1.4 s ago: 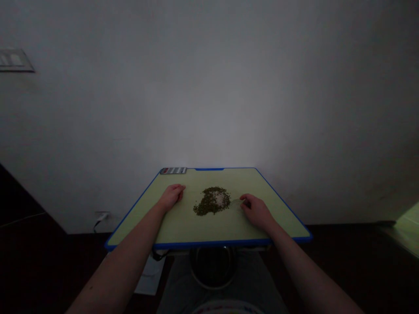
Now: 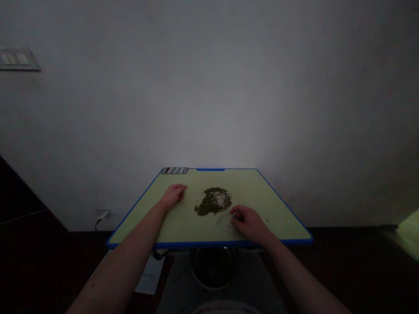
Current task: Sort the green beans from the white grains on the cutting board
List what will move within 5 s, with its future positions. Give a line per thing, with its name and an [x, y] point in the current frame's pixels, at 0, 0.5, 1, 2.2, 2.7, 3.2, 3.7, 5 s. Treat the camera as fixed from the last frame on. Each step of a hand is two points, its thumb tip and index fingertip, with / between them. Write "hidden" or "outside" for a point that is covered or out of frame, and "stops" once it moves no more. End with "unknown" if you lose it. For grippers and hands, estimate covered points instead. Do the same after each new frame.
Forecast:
clear plastic protractor: [225, 219] [226, 208] [226, 208] [221, 216] [219, 224] [218, 231] [218, 230] [242, 219]
right hand: [234, 221]/[230, 216] [232, 211]/[230, 206] [233, 212]/[230, 207] [230, 216]/[226, 211] [229, 223]/[223, 217] [229, 228]/[222, 223] [228, 228]/[222, 222] [250, 221]/[247, 216]

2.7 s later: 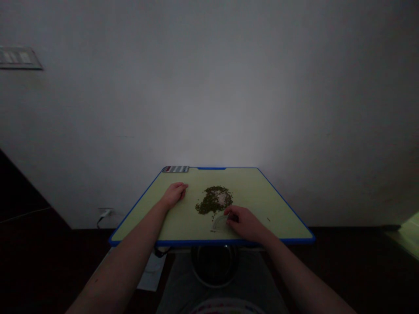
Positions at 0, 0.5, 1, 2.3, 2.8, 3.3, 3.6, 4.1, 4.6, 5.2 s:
clear plastic protractor: [221, 222] [220, 229] [220, 228] [243, 218] [240, 205] [238, 204] [237, 206] [245, 205] stops
right hand: [230, 222]/[225, 216] [230, 227]/[224, 222] [229, 226]/[223, 221] [251, 220]/[249, 215] [246, 206]/[245, 202] [244, 206]/[243, 203] [244, 208]/[242, 204] [251, 206]/[250, 203] stops

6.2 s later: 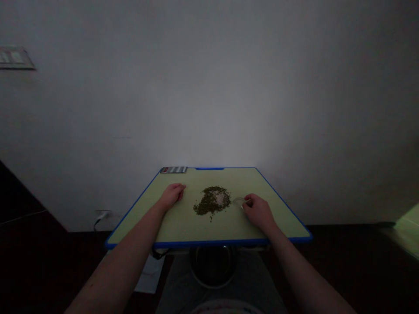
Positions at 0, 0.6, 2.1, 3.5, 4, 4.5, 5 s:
clear plastic protractor: [240, 202] [240, 201] [231, 210] [213, 224] [222, 229] [212, 226] [195, 235]
right hand: [245, 204]/[245, 201] [246, 202]/[245, 199] [239, 211]/[237, 208] [221, 220]/[216, 216] [231, 228]/[227, 223] [220, 226]/[217, 221] [201, 229]/[195, 230]

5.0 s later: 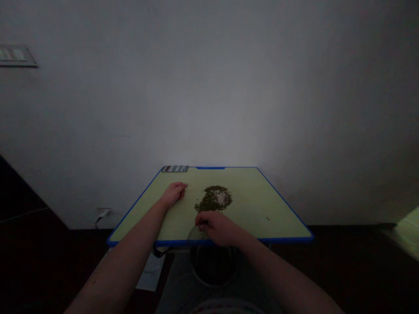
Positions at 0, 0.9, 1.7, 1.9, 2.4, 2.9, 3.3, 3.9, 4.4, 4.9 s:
clear plastic protractor: [196, 234] [250, 216] [228, 230] [226, 229] [231, 209] [222, 215] [221, 223] [221, 230] [212, 223] [214, 230]
right hand: [203, 228]/[196, 229] [257, 217]/[254, 211] [239, 228]/[233, 222] [237, 227]/[231, 221] [239, 207]/[234, 202] [231, 211]/[224, 207] [231, 219]/[224, 214] [231, 227]/[225, 221] [222, 219]/[215, 215] [223, 225]/[216, 220]

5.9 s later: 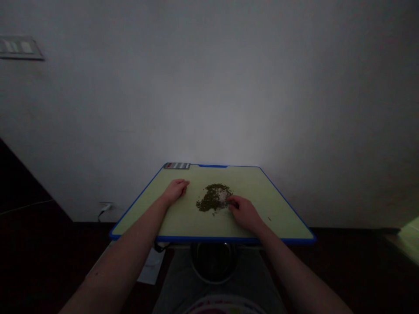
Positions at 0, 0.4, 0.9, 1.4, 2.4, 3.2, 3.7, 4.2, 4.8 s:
clear plastic protractor: [224, 203] [215, 212] [216, 224] [220, 227] [212, 226] [230, 224] [237, 205] [234, 205] [226, 204]
right hand: [232, 206]/[227, 200] [225, 209]/[218, 204] [226, 219]/[218, 214] [230, 224]/[223, 218] [222, 221]/[215, 217] [240, 220]/[234, 216] [244, 205]/[240, 199] [242, 206]/[238, 201] [233, 204]/[229, 199]

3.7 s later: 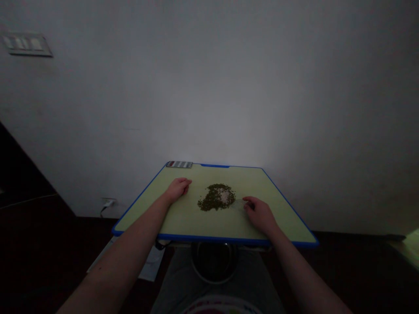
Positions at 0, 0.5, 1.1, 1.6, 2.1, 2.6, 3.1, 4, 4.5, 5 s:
clear plastic protractor: [240, 205] [236, 206] [228, 204] [228, 207] [229, 210] [225, 211] [222, 215] [224, 220] [197, 228] [206, 227]
right hand: [247, 205]/[243, 200] [244, 207]/[240, 201] [236, 205]/[232, 199] [236, 208]/[231, 202] [237, 209]/[232, 203] [235, 210]/[230, 204] [233, 214]/[227, 208] [234, 219]/[228, 214] [204, 218]/[195, 218] [212, 220]/[204, 219]

